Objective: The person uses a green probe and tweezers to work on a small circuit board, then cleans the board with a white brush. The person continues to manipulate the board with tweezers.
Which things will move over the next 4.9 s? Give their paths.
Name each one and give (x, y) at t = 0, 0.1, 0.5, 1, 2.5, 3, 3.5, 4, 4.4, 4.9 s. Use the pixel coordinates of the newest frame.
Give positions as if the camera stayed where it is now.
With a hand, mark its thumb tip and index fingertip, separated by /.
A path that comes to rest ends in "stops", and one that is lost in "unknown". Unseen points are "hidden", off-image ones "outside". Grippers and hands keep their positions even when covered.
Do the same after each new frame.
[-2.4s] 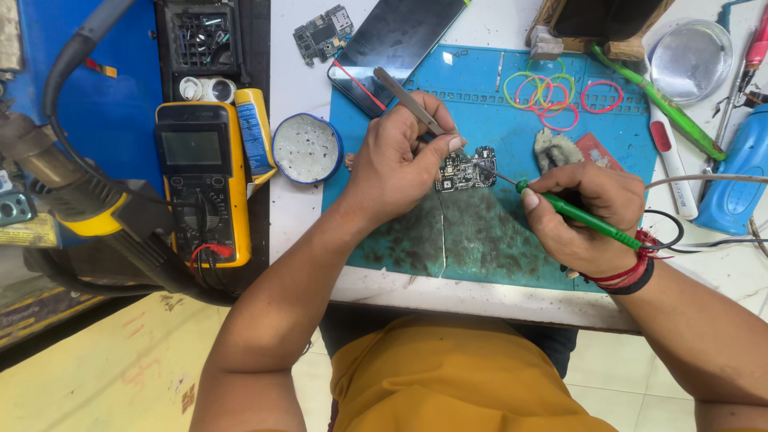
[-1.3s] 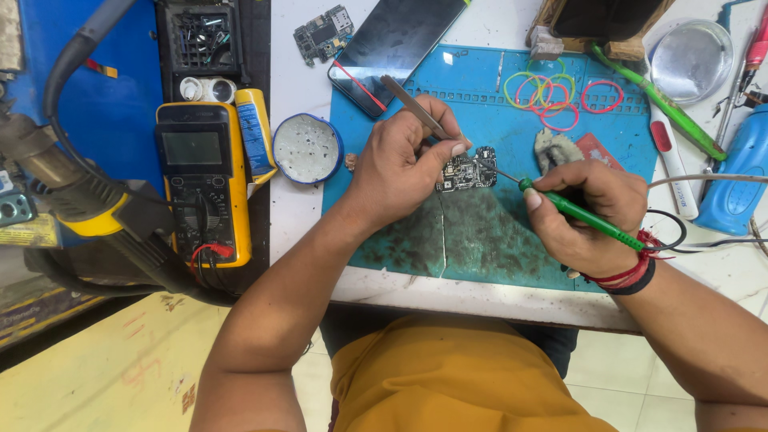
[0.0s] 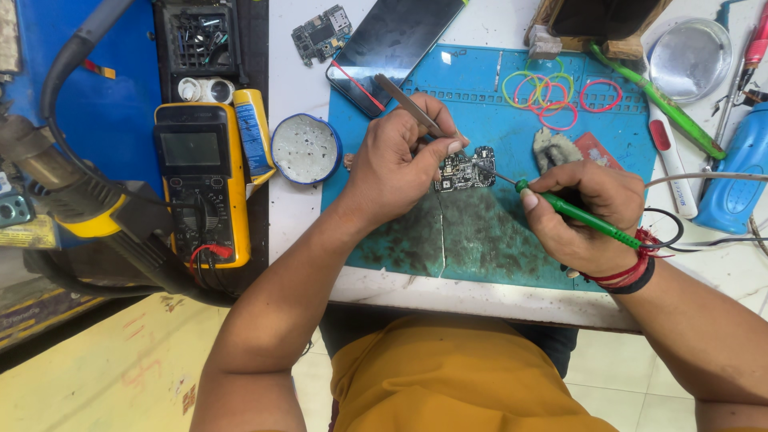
green-handled probe: (566, 209) (566, 209) (566, 209) (566, 209) (518, 187) (521, 211) (566, 219) (556, 231) stops
metal tweezers: (416, 112) (416, 112) (416, 112) (415, 111) (404, 107) (368, 202) (393, 211) (399, 213) stops
small black circuit board: (466, 170) (466, 170) (466, 170) (466, 170) (462, 174) (459, 188) stops
left hand: (458, 141)/(449, 141) (458, 141)/(449, 143) (457, 141)/(449, 143) (458, 141)/(449, 144) (437, 126)/(428, 113) (410, 203)/(395, 192) (431, 207)/(425, 200) (436, 207)/(430, 206) stops
right hand: (530, 191)/(542, 188) (530, 191)/(543, 188) (531, 191)/(541, 187) (531, 191)/(543, 188) (499, 194)/(492, 154) (504, 212)/(488, 194) (529, 200)/(537, 190) (521, 219)/(528, 217) stops

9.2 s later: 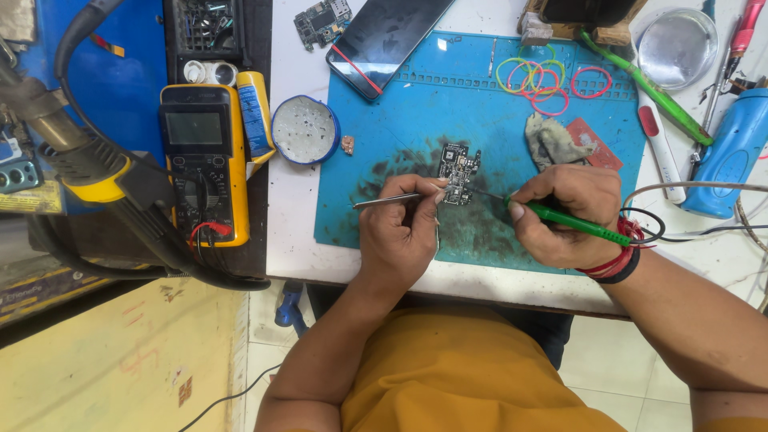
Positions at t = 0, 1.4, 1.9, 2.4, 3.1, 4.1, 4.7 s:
green-handled probe: (553, 216) (538, 216) (528, 215) (515, 193) (532, 177) (560, 192) (551, 198)
metal tweezers: (401, 197) (400, 197) (398, 196) (386, 183) (377, 234) (389, 198) (397, 199)
left hand: (438, 192)/(431, 190) (437, 193)/(430, 190) (435, 193)/(428, 190) (417, 201)/(414, 175) (409, 218)/(412, 192) (421, 187)/(424, 167) (429, 186)/(434, 175)
right hand: (519, 203)/(527, 201) (505, 208)/(510, 203) (497, 210)/(503, 199) (486, 199)/(482, 177) (498, 183)/(500, 139) (519, 180)/(531, 175) (511, 188)/(526, 185)

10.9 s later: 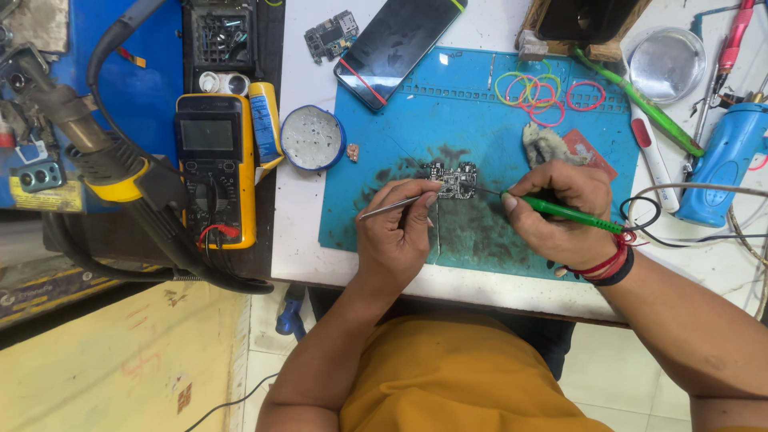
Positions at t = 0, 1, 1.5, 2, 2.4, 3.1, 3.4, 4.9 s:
green-handled probe: (550, 208) (549, 244) (498, 209) (541, 244) (527, 245) stops
right hand: (511, 198)/(522, 197) (525, 236)/(532, 221) (490, 218)/(478, 184) (521, 229)/(520, 207) (506, 231)/(510, 224) stops

